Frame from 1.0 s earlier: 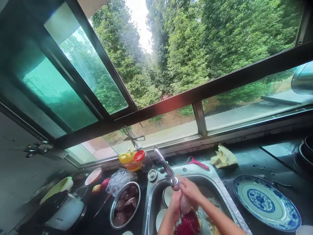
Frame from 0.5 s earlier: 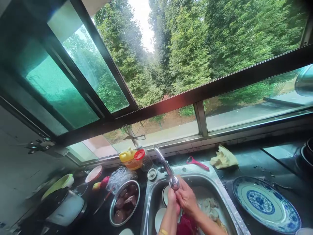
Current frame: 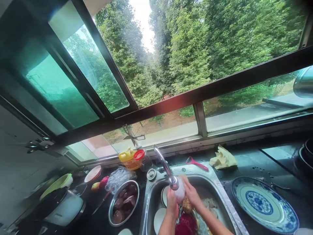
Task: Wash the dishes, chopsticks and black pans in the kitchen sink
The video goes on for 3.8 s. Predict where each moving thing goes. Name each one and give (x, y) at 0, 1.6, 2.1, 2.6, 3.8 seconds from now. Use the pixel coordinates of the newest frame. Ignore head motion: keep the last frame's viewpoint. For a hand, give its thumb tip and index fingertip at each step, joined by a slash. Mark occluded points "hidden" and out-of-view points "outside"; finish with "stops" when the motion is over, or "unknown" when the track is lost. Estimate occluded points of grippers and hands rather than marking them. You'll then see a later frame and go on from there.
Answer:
small white bowl: (179, 191) (186, 190) (189, 196) (181, 200) outside
tan dish scrubber: (186, 204) hidden (206, 212) hidden (195, 214)
left hand: (176, 184)/(178, 182) (179, 196)/(177, 187) (182, 192)/(185, 184) (176, 208)/(176, 194) (168, 227)/(164, 225)

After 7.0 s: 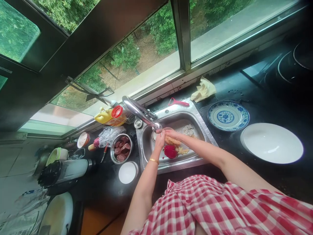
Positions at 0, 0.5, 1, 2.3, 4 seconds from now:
small white bowl with faint pattern: (162, 137) (167, 134) (168, 132) (163, 139) (168, 132)
tan dish scrubber: (171, 140) (179, 130) (181, 136) hidden (180, 132)
left hand: (164, 131)/(166, 129) (163, 136)/(159, 129) (167, 138)/(167, 125) (164, 128)/(166, 127) (163, 132)/(164, 128)
right hand: (162, 134)/(162, 136) (177, 121)/(173, 125) (172, 133)/(166, 128) (157, 129)/(155, 125) (165, 119)/(162, 121)

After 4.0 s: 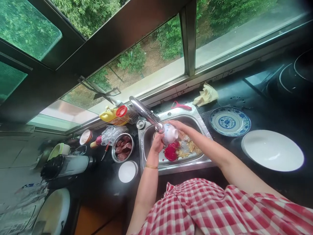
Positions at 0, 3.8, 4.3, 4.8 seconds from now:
small white bowl with faint pattern: (169, 134) (127, 173) stops
left hand: (164, 132)/(165, 129) (123, 178)/(125, 177) (151, 150)/(149, 146) (171, 140)/(168, 136)

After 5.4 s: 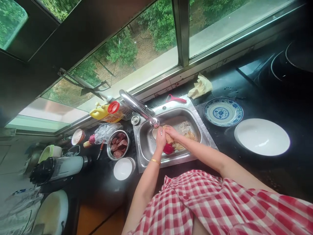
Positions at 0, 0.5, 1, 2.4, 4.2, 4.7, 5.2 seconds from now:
small white bowl with dark markings: (164, 134) (162, 132) (162, 132) (164, 127) (164, 128) (167, 129) (162, 129)
tan dish scrubber: (168, 135) hidden hidden (173, 138) (173, 131) (176, 127) (165, 122)
left hand: (164, 130)/(163, 128) (164, 129)/(163, 128) (163, 130)/(162, 127) (162, 133)/(155, 124) (158, 124)/(159, 123) (165, 127)/(165, 125) (157, 124)/(158, 122)
right hand: (163, 131)/(162, 131) (164, 131)/(163, 131) (161, 138)/(159, 137) (171, 125)/(167, 133) (166, 117)/(162, 119) (161, 119)/(161, 123) (165, 128)/(160, 124)

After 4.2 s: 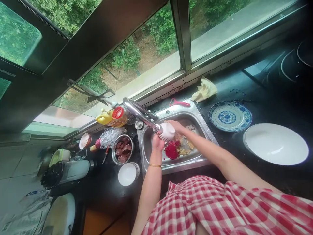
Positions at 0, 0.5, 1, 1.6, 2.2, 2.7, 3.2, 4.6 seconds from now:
small white bowl with dark markings: (167, 132) (171, 133) (166, 134) (165, 133) (170, 134) (165, 129) (170, 132) (127, 175)
tan dish scrubber: (177, 135) (180, 131) (168, 126) (170, 126) (181, 134) (178, 141) (175, 147) hidden
left hand: (161, 129)/(162, 127) (169, 132)/(169, 129) (160, 129)/(162, 127) (161, 130)/(162, 127) (170, 131)/(170, 129) (175, 135)/(174, 130) (168, 138)/(161, 131) (125, 171)/(117, 168)
right hand: (169, 121)/(165, 123) (164, 123)/(164, 127) (168, 132)/(164, 128) (173, 133)/(166, 128) (167, 122)/(166, 127) unknown

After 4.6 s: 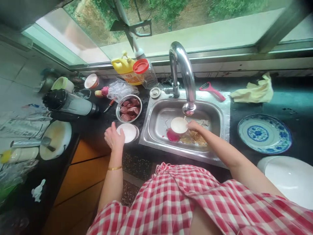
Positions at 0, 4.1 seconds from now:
left hand: (126, 129)/(118, 123) (184, 117)/(189, 110)

